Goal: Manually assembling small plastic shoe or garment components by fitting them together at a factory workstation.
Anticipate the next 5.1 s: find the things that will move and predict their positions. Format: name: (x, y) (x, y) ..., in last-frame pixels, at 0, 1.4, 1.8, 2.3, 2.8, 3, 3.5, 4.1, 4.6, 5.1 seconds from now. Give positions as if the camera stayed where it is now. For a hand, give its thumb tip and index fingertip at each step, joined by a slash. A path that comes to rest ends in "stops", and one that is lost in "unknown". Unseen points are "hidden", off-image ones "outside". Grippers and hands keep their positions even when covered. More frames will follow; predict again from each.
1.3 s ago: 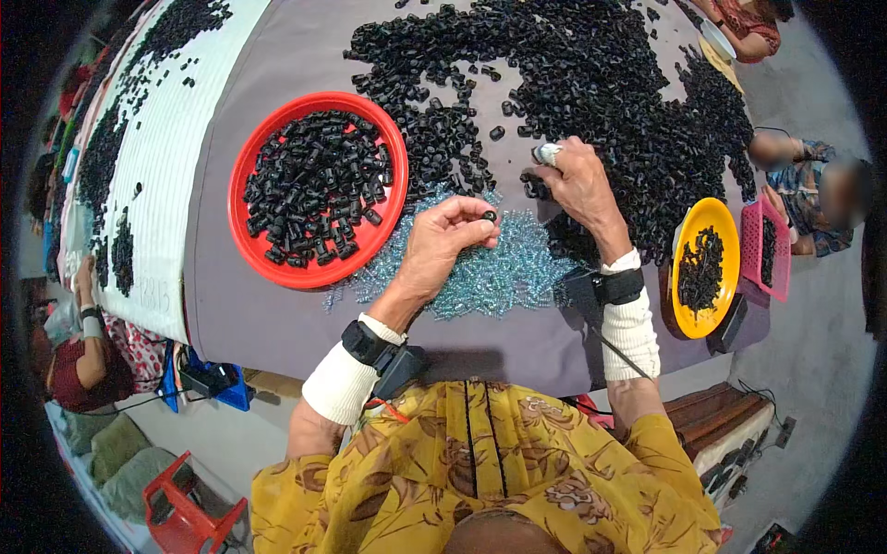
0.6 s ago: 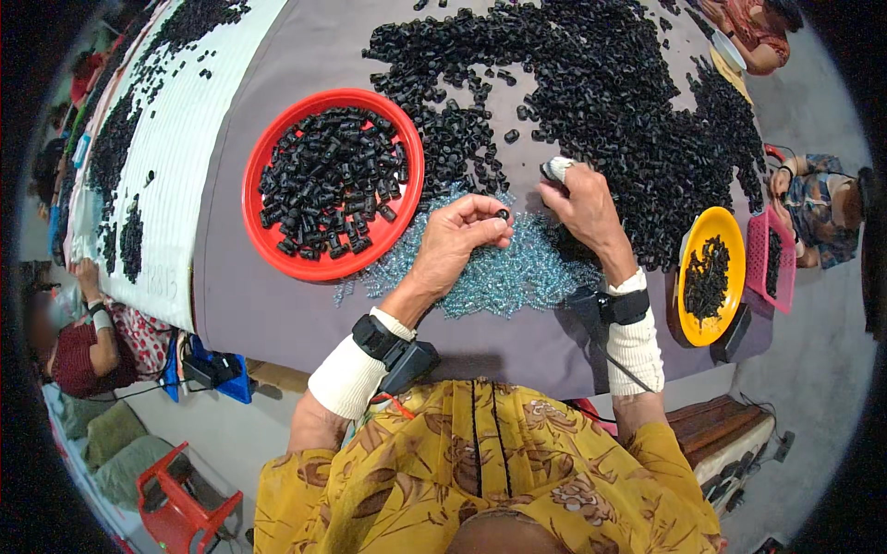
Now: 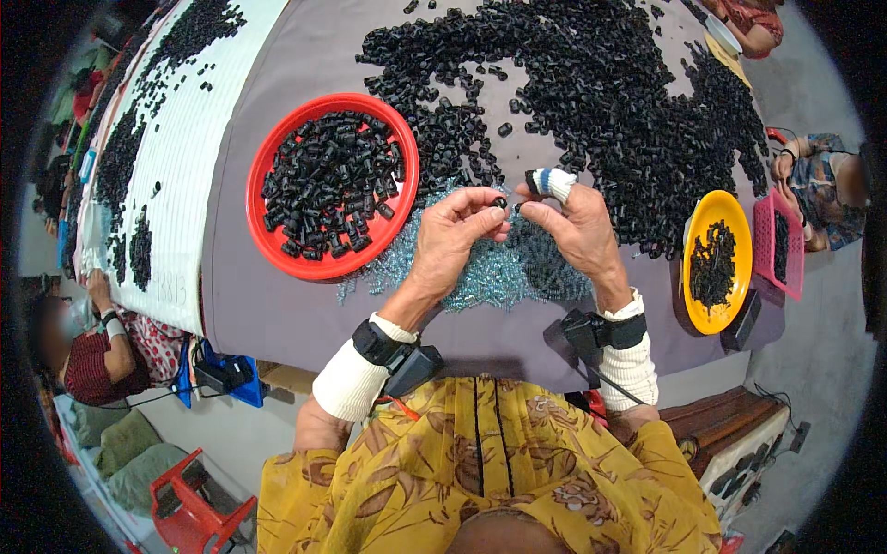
black plastic cap: (499, 204) (503, 193) (504, 192) (508, 195) (505, 198) (505, 199) (510, 188) (523, 204) (523, 213) hidden
small black plastic insert: (517, 206) (517, 188) (517, 189) hidden hidden hidden hidden hidden hidden hidden
left hand: (497, 212)/(501, 200) (505, 203)/(508, 185) (501, 204)/(506, 184) (500, 208)/(506, 189) (493, 206)/(500, 189) (494, 206)/(501, 190) (502, 194)/(509, 182) (504, 192)/(519, 202) (521, 217)/(530, 231) (314, 172)/(351, 175)
right hand: (525, 206)/(522, 190) (521, 199)/(532, 190) (521, 197)/(534, 190) (531, 214)/(533, 208) (529, 214)/(530, 211) (524, 213)/(526, 209) (508, 209)/(528, 188) (515, 217)/(538, 201) (514, 233)/(538, 221) (573, 185)/(585, 178)

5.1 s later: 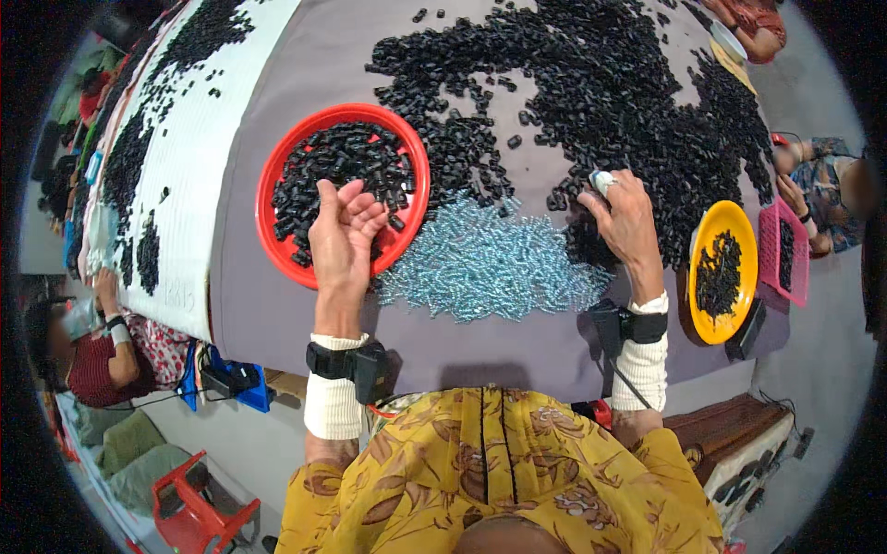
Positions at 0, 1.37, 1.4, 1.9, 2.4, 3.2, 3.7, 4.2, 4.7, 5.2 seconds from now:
black plastic cap: hidden (529, 248) (528, 250) (485, 223) (502, 222) (539, 277) (489, 225) (478, 221) (491, 197) (521, 194)
left hand: (326, 184)/(362, 187) (517, 247)/(525, 246) (517, 250)/(523, 248) (475, 230)/(484, 216) (495, 229)/(501, 213) (537, 282)/(544, 270) (488, 236)/(493, 226) (477, 229)/(480, 219) (490, 205)/(494, 193) (519, 204)/(522, 188)
right hand: (582, 198)/(594, 191) (528, 264)/(541, 252) (530, 265)/(543, 252) (530, 201)/(528, 200) (526, 223)/(537, 221) (548, 280)/(555, 263) (537, 204)/(535, 197) (522, 188)/(515, 186) (525, 201)/(523, 194) (542, 204)/(550, 200)

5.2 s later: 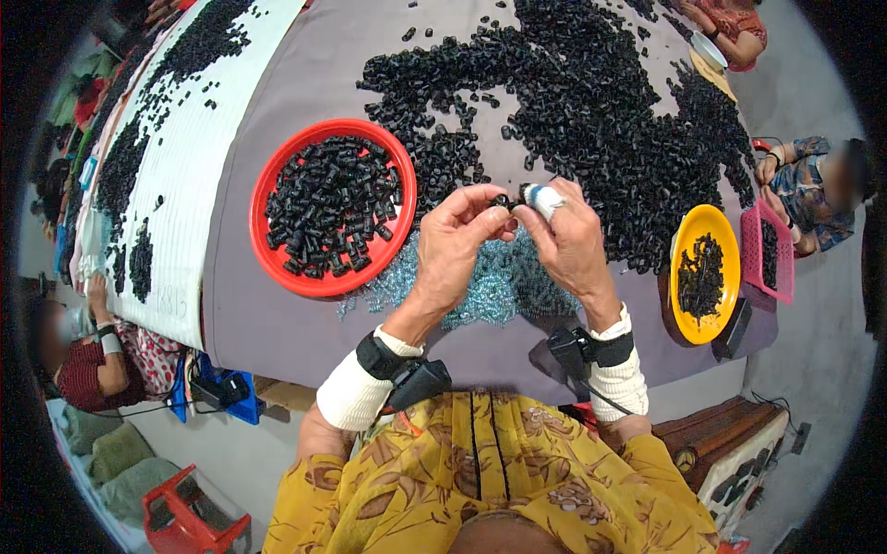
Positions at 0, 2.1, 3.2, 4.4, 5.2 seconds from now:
black plastic cap: (500, 201) (514, 206) (525, 234) (519, 231) hidden
left hand: (498, 210)/(502, 195) (501, 209)/(511, 203) (508, 227)/(520, 245) (504, 224)/(513, 230) (444, 215)/(458, 208)
right hand: (520, 210)/(529, 205) (509, 227)/(530, 211) (512, 244)/(534, 234) (523, 246)/(528, 219) (498, 218)/(503, 214)

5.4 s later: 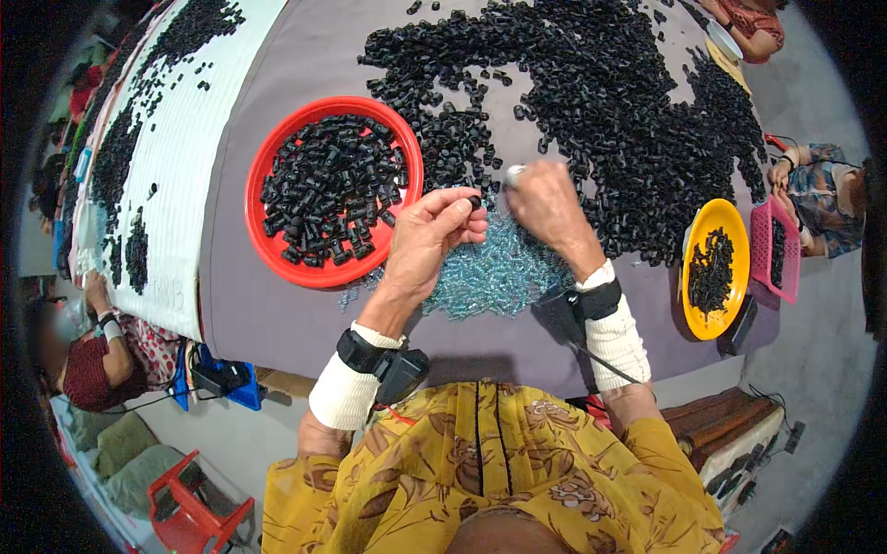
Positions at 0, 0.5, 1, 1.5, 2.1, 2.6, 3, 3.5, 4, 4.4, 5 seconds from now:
black plastic cap: (474, 202) (480, 204) (502, 210) (519, 246) (515, 237) (468, 199) (487, 202) (501, 205) (507, 206) stops
small black plastic insert: hidden hidden hidden hidden hidden hidden (501, 206) (515, 210) (520, 203) (523, 209) hidden
left hand: (461, 202)/(474, 193) (468, 203)/(479, 195) (491, 211)/(503, 199) (519, 253)/(524, 235) (509, 245)/(517, 231) (467, 210)/(473, 196) (485, 207)/(493, 196) (504, 213)/(510, 199) stops
right hand: (516, 190)/(519, 189) (521, 194)/(531, 191) (519, 213)/(529, 203) (529, 246)/(535, 229) (527, 212)/(537, 206) (500, 168)/(511, 163) (501, 212)/(513, 198) (520, 221)/(530, 210) (522, 214)/(536, 202) (524, 223)/(534, 210) (528, 220)/(531, 206)

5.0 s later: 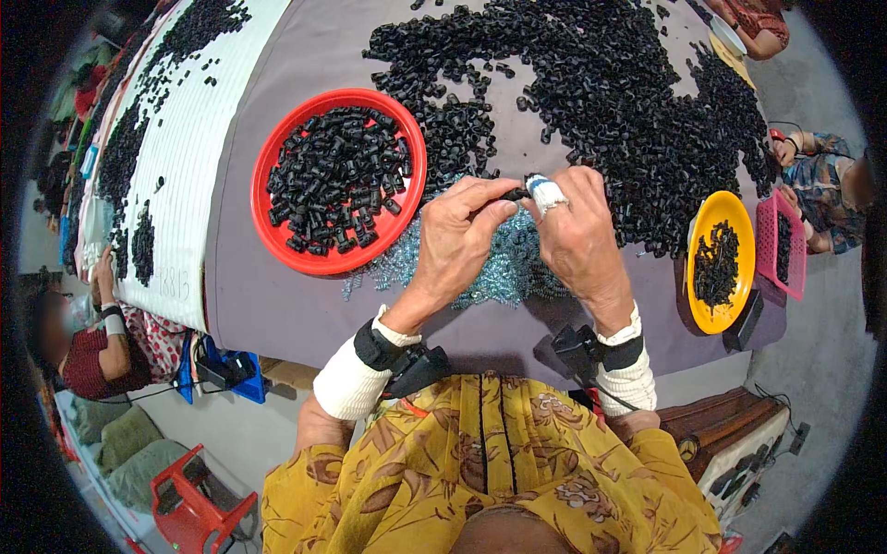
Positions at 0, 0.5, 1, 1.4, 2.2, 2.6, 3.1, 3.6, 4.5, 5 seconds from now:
black plastic cap: (513, 194) (515, 203) (512, 208) (520, 197) (534, 206) hidden hidden hidden hidden hidden
left hand: (508, 207)/(511, 186) (505, 213)/(511, 193) (501, 218)/(507, 197) (515, 205)/(519, 194) (504, 190)/(522, 204) (499, 205)/(512, 215) (357, 171)/(388, 175) (475, 190)/(487, 196) (476, 194)/(478, 192) (483, 209)/(484, 205)
right hand: (530, 206)/(533, 193) (536, 219)/(539, 213) (538, 223)/(540, 220) (516, 217)/(538, 200) (522, 219)/(545, 209) (529, 230)/(550, 214) (568, 193)/(584, 192) (552, 200)/(564, 192) (546, 199)/(556, 188) (554, 183)/(560, 168)

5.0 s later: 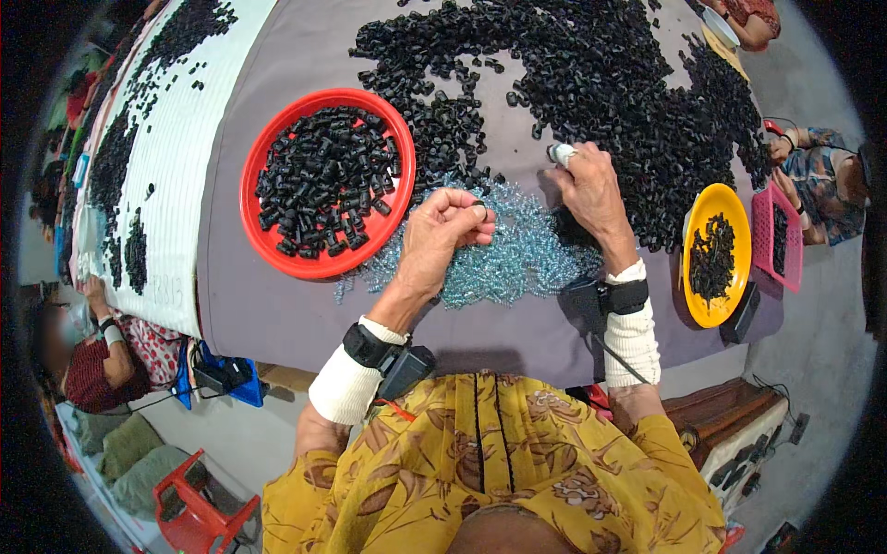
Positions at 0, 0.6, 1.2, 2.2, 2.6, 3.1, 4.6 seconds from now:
black plastic cap: (480, 206) (481, 209) (481, 197) (497, 194) (496, 189) (515, 215) (519, 224)
left hand: (476, 207)/(476, 203) (478, 214)/(477, 208) (482, 201)/(480, 197) (493, 202)/(501, 184) (482, 186)/(488, 177) (509, 221)/(514, 203) (520, 235)/(524, 223)
right hand: (547, 179)/(553, 164) (542, 169)/(547, 160) (543, 174)/(552, 171) (528, 203)/(523, 177) (522, 203)/(518, 179) (531, 214)/(526, 195) (530, 218)/(523, 204)

